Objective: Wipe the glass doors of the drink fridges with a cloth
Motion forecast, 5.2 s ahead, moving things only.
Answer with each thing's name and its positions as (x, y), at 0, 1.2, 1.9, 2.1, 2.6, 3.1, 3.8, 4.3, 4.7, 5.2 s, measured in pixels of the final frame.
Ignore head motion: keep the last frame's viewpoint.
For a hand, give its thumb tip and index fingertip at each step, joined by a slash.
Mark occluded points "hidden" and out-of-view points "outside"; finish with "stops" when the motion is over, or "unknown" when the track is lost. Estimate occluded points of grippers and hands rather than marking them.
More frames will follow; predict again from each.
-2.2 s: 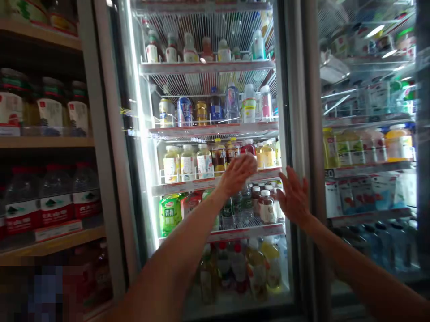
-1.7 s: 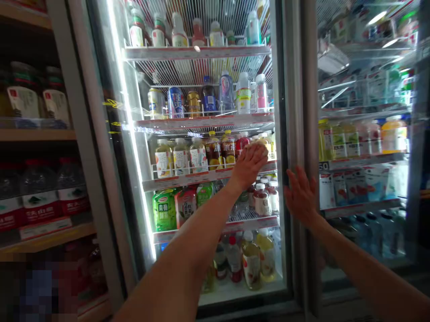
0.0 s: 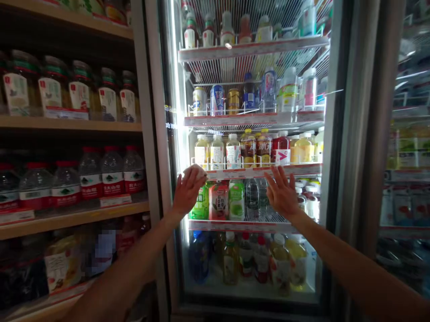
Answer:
small pale wiping cloth: (195, 174) (232, 189) (185, 209) (182, 195) (201, 212) (211, 176) (238, 190) (235, 171) (224, 169) (257, 177)
left hand: (199, 193)/(208, 184) (221, 192)/(235, 188) (188, 220)/(193, 208) (191, 205)/(195, 194) (203, 225)/(212, 215) (212, 194)/(220, 183) (232, 200)/(244, 196) (235, 185)/(240, 171) (228, 199)/(217, 181) (227, 200)/(224, 184)

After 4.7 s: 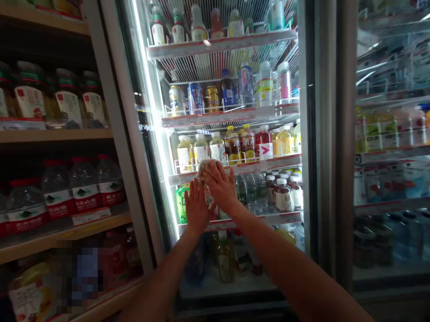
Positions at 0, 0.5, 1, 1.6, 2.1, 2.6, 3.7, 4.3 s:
small pale wiping cloth: (207, 169) (240, 174) (249, 181) (244, 194) (265, 200) (301, 208) (257, 235) (220, 240)
left hand: (214, 199)/(201, 182) (214, 200)/(208, 184) (214, 201)/(209, 185) (217, 213)/(210, 195) (218, 221)/(211, 202) (217, 225)/(211, 207) (217, 246)/(214, 225) (190, 245)/(184, 228)
right hand: (206, 184)/(202, 173) (243, 187)/(239, 174) (254, 192)/(249, 178) (252, 207)/(245, 195) (266, 214)/(262, 200) (291, 221)/(294, 205) (263, 253)/(258, 234) (229, 253)/(216, 239)

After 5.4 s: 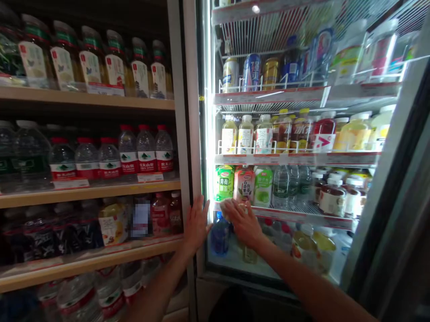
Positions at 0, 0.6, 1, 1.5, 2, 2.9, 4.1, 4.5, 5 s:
small pale wiping cloth: (228, 208) (267, 193) (293, 190) (310, 201) (376, 169) (323, 172) (257, 185) (240, 187) (210, 173)
left hand: (209, 218)/(209, 199) (249, 202)/(245, 181) (254, 201)/(251, 181) (271, 198)/(271, 176) (270, 195)/(271, 175) (269, 199)/(270, 178) (236, 196)/(234, 174) (224, 194)/(222, 173) (198, 198)/(194, 180)
right hand: (235, 216)/(222, 201) (271, 210)/(266, 192) (294, 202)/(292, 184) (310, 209)/(306, 192) (367, 185)/(378, 168) (317, 197)/(321, 177) (266, 190)/(253, 178) (248, 191)/(234, 181) (219, 183)/(203, 174)

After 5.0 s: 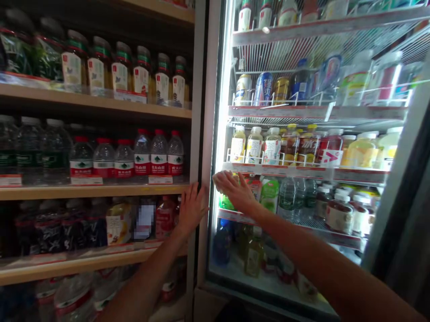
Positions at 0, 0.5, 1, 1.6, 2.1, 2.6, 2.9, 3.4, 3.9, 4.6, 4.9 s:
small pale wiping cloth: (220, 181) (221, 155) (219, 160) (308, 90) outside (351, 78) outside (343, 28) (271, 8) outside outside
left hand: (206, 205)/(204, 186) (204, 195)/(202, 177) (212, 171)/(210, 151) (234, 128)/(230, 110) (272, 125)/(263, 106) (290, 112)/(286, 93) (291, 109)/(292, 89) (409, 40)/(402, 21) (280, 17)/outside outside (373, 1)/outside
right hand: (229, 191)/(215, 181) (228, 172)/(217, 162) (228, 163)/(213, 155) (294, 104)/(294, 89) (392, 108)/(401, 93) (355, 93)/(356, 76) (405, 71)/(414, 56) (360, 75)/(382, 38) (426, 17)/outside outside outside

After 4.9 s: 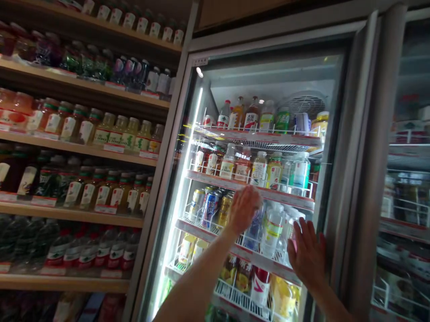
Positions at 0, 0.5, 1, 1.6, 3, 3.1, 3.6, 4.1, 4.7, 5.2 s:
small pale wiping cloth: (253, 196) (282, 211) (272, 206) (267, 189) (188, 129) (195, 128) (192, 137) (208, 160) (209, 167) (179, 160)
left hand: (255, 209)/(258, 196) (276, 221)/(287, 213) (266, 212)/(277, 205) (262, 199)/(272, 190) (197, 129)/(196, 121) (205, 133)/(204, 124) (202, 143)/(202, 134) (206, 167)/(211, 158) (207, 176)/(214, 167) (191, 168)/(191, 158)
right hand: (290, 240)/(296, 224) (289, 239)/(296, 224) (283, 218)/(287, 201) (287, 192)/(293, 175) (284, 160)/(295, 144) (285, 160)/(295, 145) (283, 160)/(296, 148) (285, 161)/(296, 147) (270, 174)/(279, 161) (271, 173)/(280, 161)

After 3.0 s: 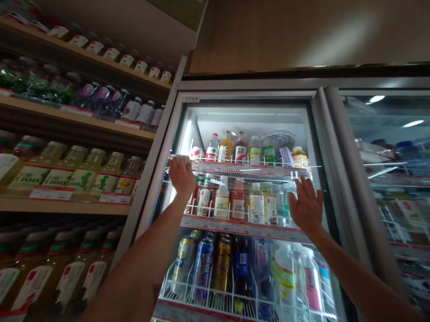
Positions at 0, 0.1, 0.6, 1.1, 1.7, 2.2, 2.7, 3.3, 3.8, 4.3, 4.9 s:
small pale wiping cloth: (180, 163) (190, 161) (186, 172) (207, 199) (209, 208) (168, 203) (176, 206) (232, 247) (204, 227) (181, 226) (187, 243)
left hand: (191, 163)/(189, 154) (201, 167)/(200, 157) (198, 178)/(198, 168) (205, 209)/(212, 197) (207, 220)/(216, 208) (184, 213)/(185, 198) (187, 219)/(188, 204) (220, 256)/(234, 250) (201, 240)/(210, 228) (190, 239)/(195, 225) (190, 257)/(196, 241)
right hand: (291, 193)/(296, 177) (291, 193)/(296, 177) (289, 193)/(297, 180) (292, 194)/(297, 179) (281, 210)/(286, 194) (282, 209)/(287, 194) (283, 210)/(286, 194) (285, 211)/(287, 195) stops

